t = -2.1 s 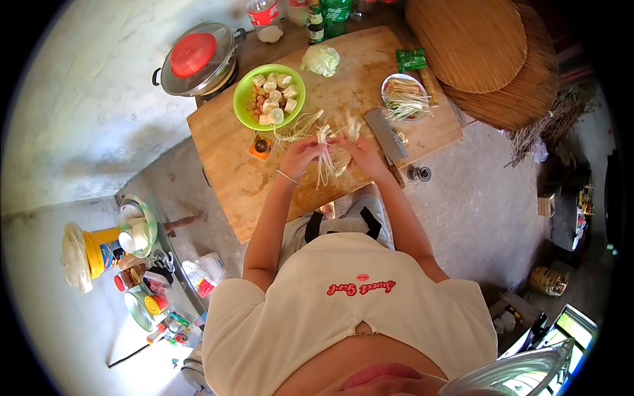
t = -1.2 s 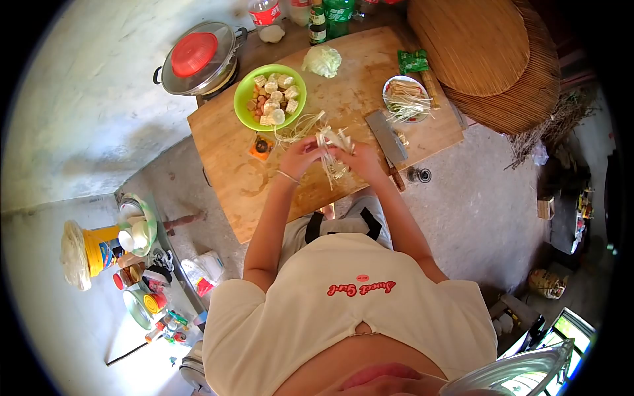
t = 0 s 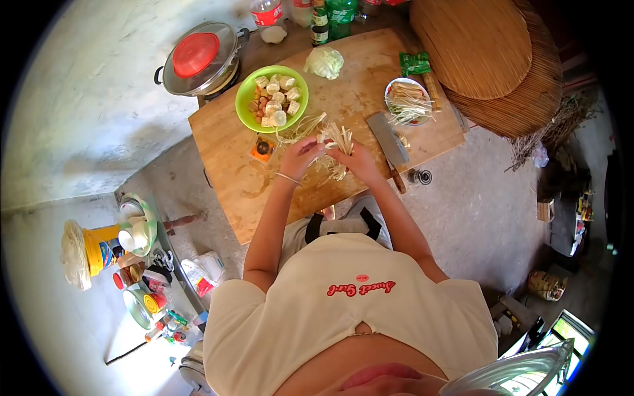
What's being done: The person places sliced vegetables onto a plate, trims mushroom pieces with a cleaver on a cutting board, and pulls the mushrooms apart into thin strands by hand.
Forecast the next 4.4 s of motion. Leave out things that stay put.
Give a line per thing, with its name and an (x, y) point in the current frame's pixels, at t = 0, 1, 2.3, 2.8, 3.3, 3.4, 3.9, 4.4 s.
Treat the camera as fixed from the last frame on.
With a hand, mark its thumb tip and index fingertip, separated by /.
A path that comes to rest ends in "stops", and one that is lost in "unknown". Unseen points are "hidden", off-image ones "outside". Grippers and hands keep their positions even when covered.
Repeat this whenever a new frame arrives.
right hand: (330, 149)/(330, 141) (329, 154)/(328, 148) (333, 151)/(335, 153) (332, 151)/(334, 148) (332, 148)/(333, 148) (330, 152)/(332, 151) (343, 140)/(341, 141) (335, 149)/(336, 150)

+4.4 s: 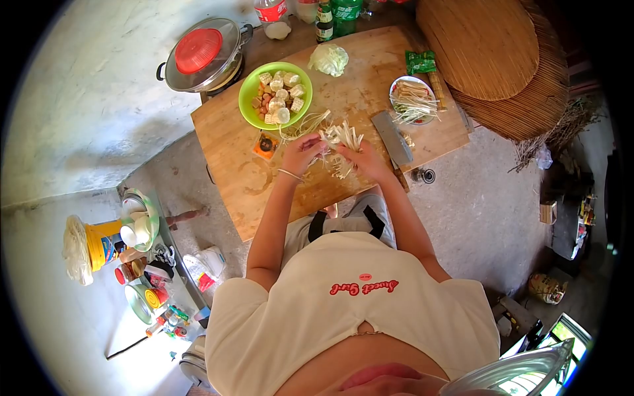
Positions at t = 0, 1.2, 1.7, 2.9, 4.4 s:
left hand: (321, 141)/(320, 133) (328, 148)/(332, 149) (326, 153)/(332, 157) (328, 154)/(327, 155) (319, 145)/(328, 152)
right hand: (339, 148)/(340, 149) (348, 138)/(343, 140) (339, 141)/(338, 137) (335, 147)/(335, 146) (333, 142)/(328, 148)

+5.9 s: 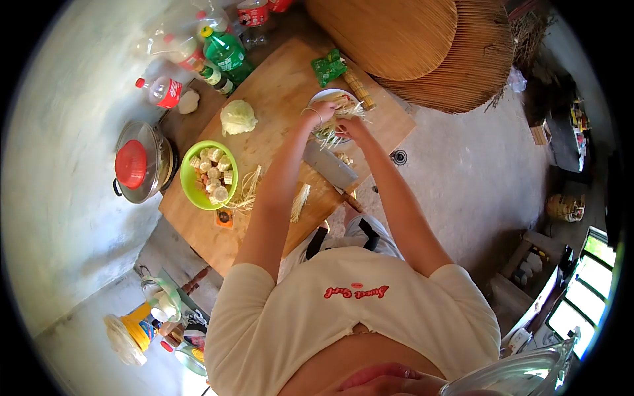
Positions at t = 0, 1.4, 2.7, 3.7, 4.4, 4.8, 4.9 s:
bunch of white enoki mushroom strands: (338, 124) (337, 123) (330, 138) stops
clump of white enoki mushrooms: (300, 201) (300, 201) (282, 201) (263, 208) (260, 208) (262, 215) (261, 214)
left hand: (335, 105)/(337, 104) (319, 126)/(317, 109) (262, 210)/(265, 202) (246, 218)/(251, 217) (245, 220)/(250, 216) (240, 227)/(250, 219) (244, 225)/(252, 218)
right hand: (337, 116)/(336, 116) (358, 118)/(358, 112) (265, 214)/(267, 204) (277, 187)/(276, 183) (266, 206)/(270, 201) (257, 211)/(253, 202) (253, 216)/(250, 210)

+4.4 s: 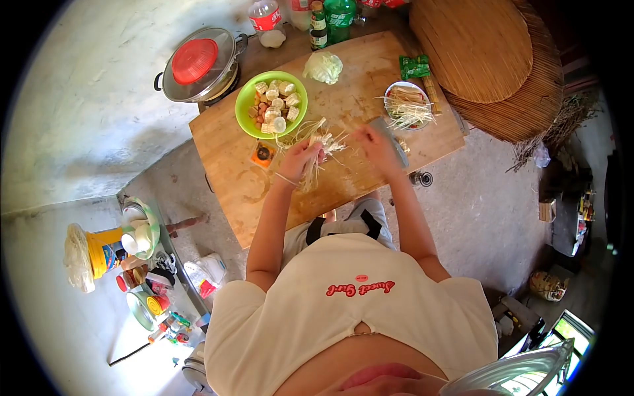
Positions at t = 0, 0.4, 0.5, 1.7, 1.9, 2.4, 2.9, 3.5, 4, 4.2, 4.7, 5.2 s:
clump of white enoki mushrooms: (315, 154) (318, 161) (317, 159) (326, 159) (323, 161) (316, 157) (312, 154) (315, 160) (318, 161) (320, 162) (328, 167) (328, 168)
left hand: (320, 144)/(324, 145) (320, 144)/(330, 143) (322, 146)/(329, 144) (324, 146)/(319, 137) (325, 144)/(323, 138) (328, 145)/(324, 137) (328, 146)/(323, 140) (328, 153)/(325, 144) (333, 157)/(330, 149) (334, 153)/(331, 146) (328, 150)/(334, 149) (329, 155)/(334, 150)
right hand: (348, 139)/(349, 139) (340, 139)/(335, 131) (335, 140)/(331, 136) (341, 157)/(342, 158) (351, 150)/(349, 154) (347, 146)/(345, 148) (348, 144)/(346, 149) (340, 149)/(338, 138) (360, 152)/(356, 152) (369, 143)/(363, 147) (389, 135)/(383, 137) (417, 93)/(411, 97)

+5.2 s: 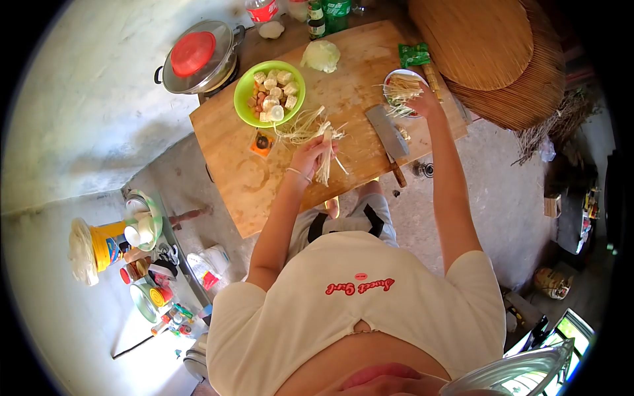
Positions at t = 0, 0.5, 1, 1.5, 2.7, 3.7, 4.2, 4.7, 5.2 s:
clump of white enoki mushrooms: (325, 154) (328, 147) (318, 146) (318, 142) (307, 139) (305, 139) (308, 146) stops
left hand: (325, 141)/(330, 136) (318, 131)/(319, 125) (314, 133)/(311, 125) (312, 129)/(313, 119) (320, 135)/(316, 126) (321, 133)/(318, 126) (312, 130)/(318, 130) (309, 138)/(320, 135) (310, 140)/(312, 142)
right hand: (416, 80)/(411, 84) (363, 123)/(356, 122) (340, 133)/(339, 134) (344, 125)/(341, 124) (354, 120)/(350, 124) (347, 122)/(342, 126) (327, 140)/(325, 145) (323, 129)/(315, 126) (320, 145)/(315, 132)

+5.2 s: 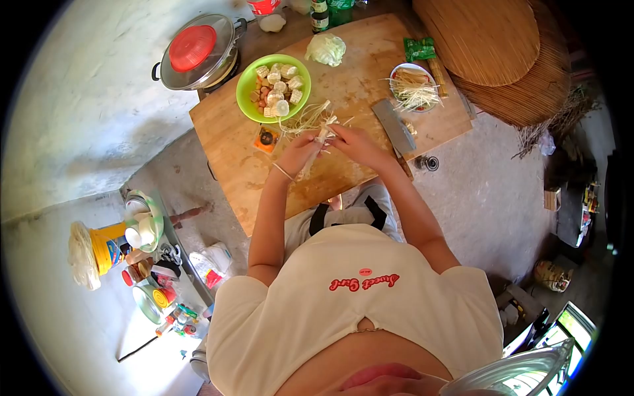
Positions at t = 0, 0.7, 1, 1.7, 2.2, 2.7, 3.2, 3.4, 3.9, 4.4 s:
left hand: (321, 137)/(323, 138) (314, 126)/(318, 120) (322, 135)/(317, 120) (323, 138)/(320, 124) (318, 132)/(321, 125) (322, 137)/(321, 128) (321, 137)/(319, 128) (319, 136)/(319, 128) (321, 137)/(326, 131) (320, 139)/(323, 132)
right hand: (331, 141)/(325, 128) (346, 132)/(336, 139) (335, 148)/(332, 151) (342, 141)/(343, 149) (350, 129)/(342, 134) (333, 147)/(335, 150) (342, 141)/(347, 147) (349, 138)/(347, 143) (354, 133)/(345, 134) (335, 158)/(331, 155)

